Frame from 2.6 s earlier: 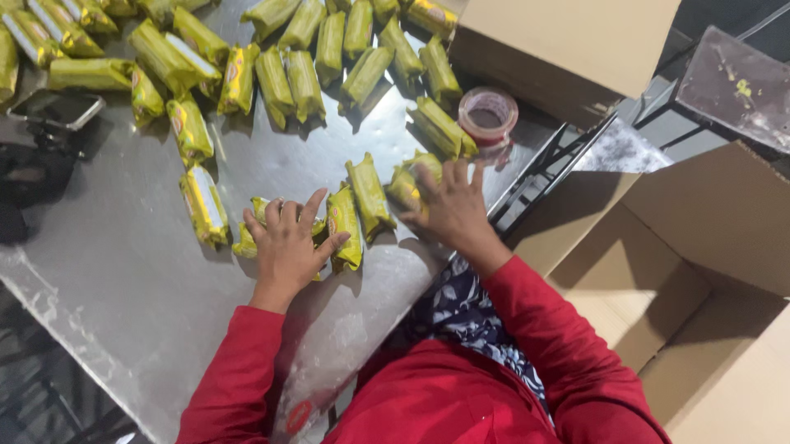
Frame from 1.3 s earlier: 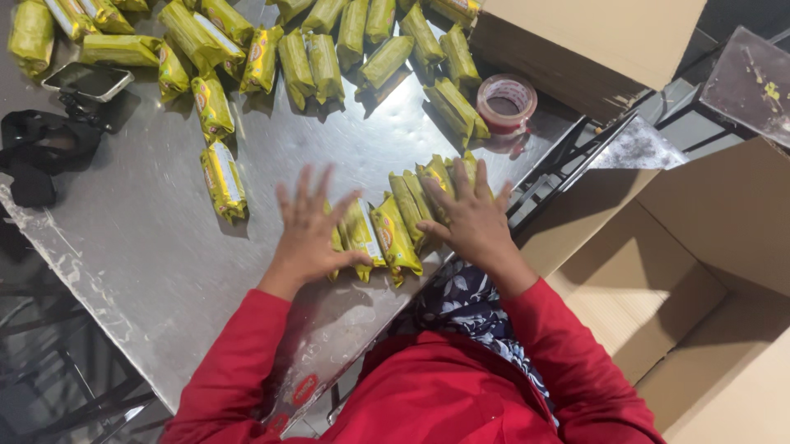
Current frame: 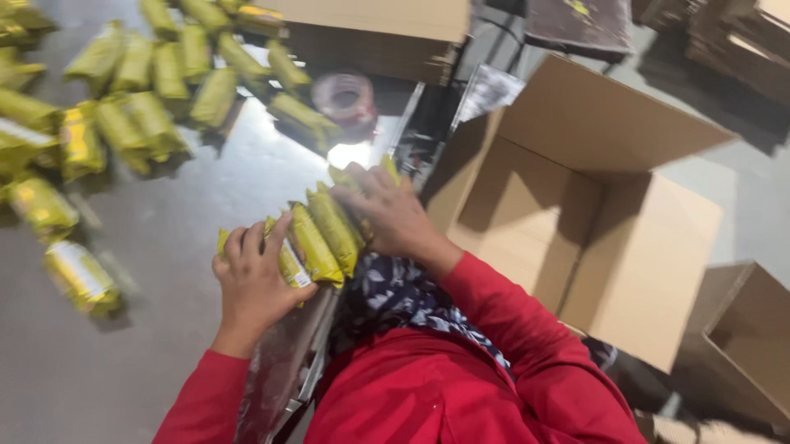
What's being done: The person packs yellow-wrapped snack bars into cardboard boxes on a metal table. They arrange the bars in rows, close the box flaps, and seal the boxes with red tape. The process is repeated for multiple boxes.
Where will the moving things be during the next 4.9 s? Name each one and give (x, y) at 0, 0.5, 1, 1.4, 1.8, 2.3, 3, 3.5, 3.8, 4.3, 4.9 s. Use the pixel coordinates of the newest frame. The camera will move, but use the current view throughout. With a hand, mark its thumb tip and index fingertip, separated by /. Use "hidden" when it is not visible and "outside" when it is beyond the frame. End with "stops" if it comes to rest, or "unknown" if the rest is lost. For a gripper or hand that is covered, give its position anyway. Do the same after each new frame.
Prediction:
row of yellow snack bars: (315, 234) (536, 230) (515, 255) stops
row of yellow snack bars: hidden hidden hidden hidden hidden (144, 129) (256, 220) (285, 216) (261, 230) (238, 232) (237, 231)
left hand: (313, 288)/(287, 218) (495, 263)/(529, 207) (496, 262)/(505, 223) (480, 281)/(507, 234) (401, 169)/(383, 112) (154, 101)/(114, 93) (266, 195)/(249, 165) (127, 262)/(80, 238) (264, 255)/(231, 223) (289, 278)/(239, 220) (272, 286)/(223, 235)
right hand: (368, 233)/(333, 188) (555, 269)/(571, 216) (520, 257)/(531, 230) (512, 274)/(526, 239) (484, 254)/(492, 222) (409, 233)/(405, 209) (289, 254)/(282, 204) (280, 267)/(264, 219) (272, 273)/(248, 232) (318, 182)/(304, 154) (295, 148)/(284, 120)

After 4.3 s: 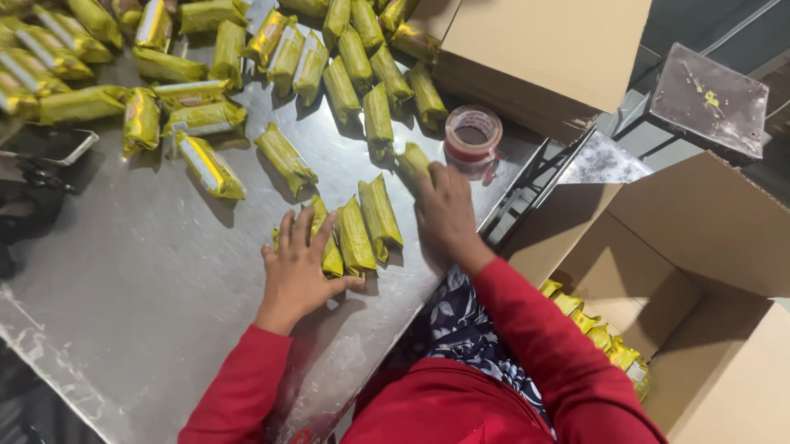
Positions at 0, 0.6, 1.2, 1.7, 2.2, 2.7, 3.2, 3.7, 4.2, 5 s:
row of yellow snack bars: (343, 232) (339, 233) (342, 236) (343, 232) (562, 244) (602, 283) (600, 297) (614, 304) stops
row of yellow snack bars: hidden hidden hidden hidden hidden hidden hidden hidden (313, 75) (346, 169)
left hand: (362, 286)/(335, 216) (343, 288)/(315, 225) (342, 297)/(322, 214) (340, 282)/(317, 210) (510, 275)/(554, 215) (564, 300)/(607, 254) (599, 311)/(603, 267) (560, 184)/(573, 158) (323, 49)/(292, 21) (372, 161)/(350, 144)
right hand: (418, 203)/(415, 173) (402, 163)/(402, 135) (389, 279)/(353, 201) (374, 256)/(355, 190) (566, 281)/(602, 221) (586, 320)/(633, 293) (594, 311)/(630, 301) (602, 304)/(634, 287) (568, 285)/(589, 258) (383, 220)/(393, 202)

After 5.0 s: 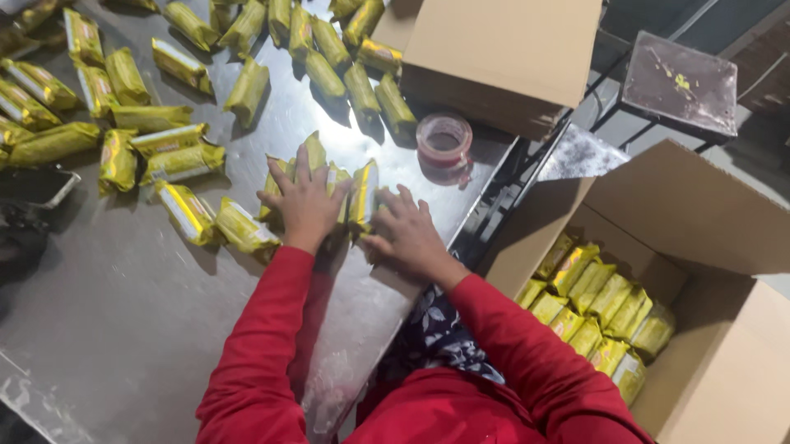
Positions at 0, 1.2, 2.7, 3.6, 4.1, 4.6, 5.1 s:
row of yellow snack bars: (323, 195) (311, 291) (308, 298) (313, 286) (543, 288) (783, 261) (751, 263)
left hand: (349, 183)/(325, 168) (309, 244)/(288, 213) (302, 310)/(260, 247) (320, 324)/(292, 244) (418, 286)/(428, 218) (596, 231)/(653, 222) (581, 269)/(618, 220)
right hand: (366, 242)/(374, 222) (349, 268)/(361, 217) (370, 301)/(340, 226) (366, 304)/(329, 225) (471, 278)/(482, 217) (638, 281)/(684, 252) (607, 282)/(653, 244)

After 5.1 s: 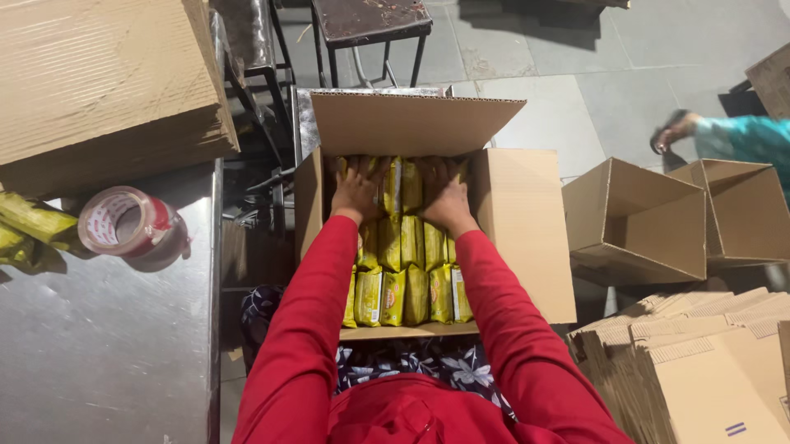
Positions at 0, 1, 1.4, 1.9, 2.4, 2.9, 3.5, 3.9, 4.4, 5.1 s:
row of yellow snack bars: (402, 185) (376, 234) (376, 234) (376, 234) (376, 234) hidden hidden hidden hidden hidden
flat cardboard sheet: (99, 68) (99, 68) (86, 58) (128, 103) (440, 249) (418, 229) (396, 229) (394, 225) (415, 216) (415, 216)
left hand: (388, 213)/(388, 153) (335, 155)/(343, 128) (176, 131)/(183, 103) (251, 156)/(262, 122) (456, 357)/(467, 318) (410, 306)/(417, 257) (374, 286)/(392, 223) (378, 271)/(387, 220) outside outside
right hand: (410, 213)/(421, 159) (416, 244)/(420, 212) (416, 297)/(415, 270) (425, 283)/(432, 247) (510, 270)/(527, 236) (492, 243)/(503, 208) (427, 275)/(416, 207) (418, 263)/(410, 208) (202, 358)/(186, 339) (181, 349)/(164, 331)

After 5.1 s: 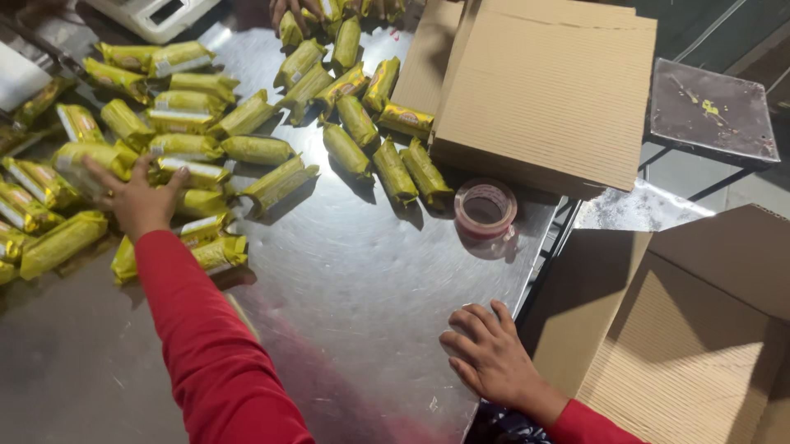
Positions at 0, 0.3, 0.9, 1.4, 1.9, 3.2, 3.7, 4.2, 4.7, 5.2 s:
row of yellow snack bars: (185, 216) (234, 257) (369, 385) (348, 404) (346, 391) (358, 413) (391, 406) (702, 394) (663, 429) (684, 443)
left hand: (188, 172)/(150, 156) (251, 207)/(223, 189) (375, 318)/(355, 280) (343, 443)/(308, 393) (294, 412)/(279, 373) outside/(328, 384) outside/(355, 377) (633, 406)/(684, 350) (620, 440)/(639, 379) (628, 437)/(664, 385)
right hand: (452, 362)/(447, 337) (460, 379)/(453, 354) (404, 400)/(395, 364) (393, 386)/(389, 362) (365, 282)/(341, 280) (421, 437)/(362, 350) (438, 423)/(407, 348) (693, 433)/(742, 371) outside/(692, 405) outside/(701, 402)

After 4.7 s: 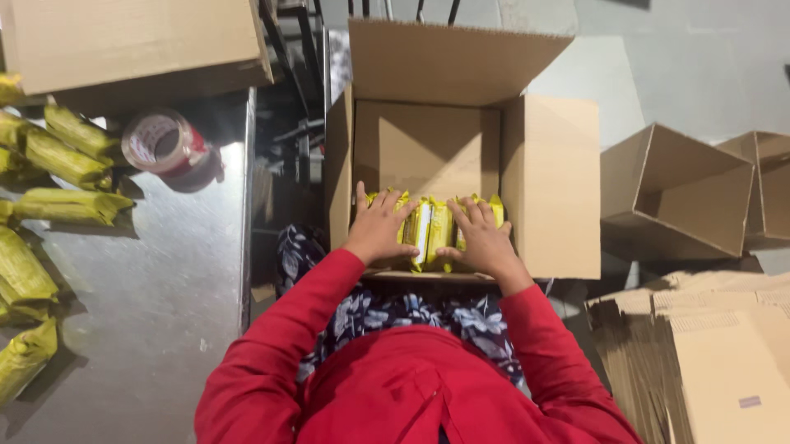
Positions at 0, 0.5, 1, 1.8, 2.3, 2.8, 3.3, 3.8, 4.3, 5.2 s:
row of yellow snack bars: hidden hidden (21, 184) (117, 258) (98, 271) (165, 258) (168, 278) (158, 282) (151, 290) (135, 287)
yellow snack bar: hidden hidden hidden outside outside outside outside outside (111, 341) (102, 322)
yellow snack bar with white stripe: outside outside outside outside outside outside outside outside outside (43, 378)
left hand: (415, 258)/(413, 203) (394, 253)/(392, 197) (27, 128)/outside (137, 242)/(87, 216) (92, 301)/(32, 291) (190, 291)/(145, 259) (186, 313)/(134, 280) (51, 366)/outside (47, 281)/(2, 267) (145, 351)/(72, 327)
right hand: (438, 255)/(452, 200) (442, 245)/(450, 194) (379, 249)/(376, 222) (176, 246)/(143, 220) (85, 250)/(28, 201) (172, 287)/(148, 252) (214, 240)/(191, 211) (194, 282)/(165, 248) (195, 288)/(166, 253) (190, 269)/(148, 225)

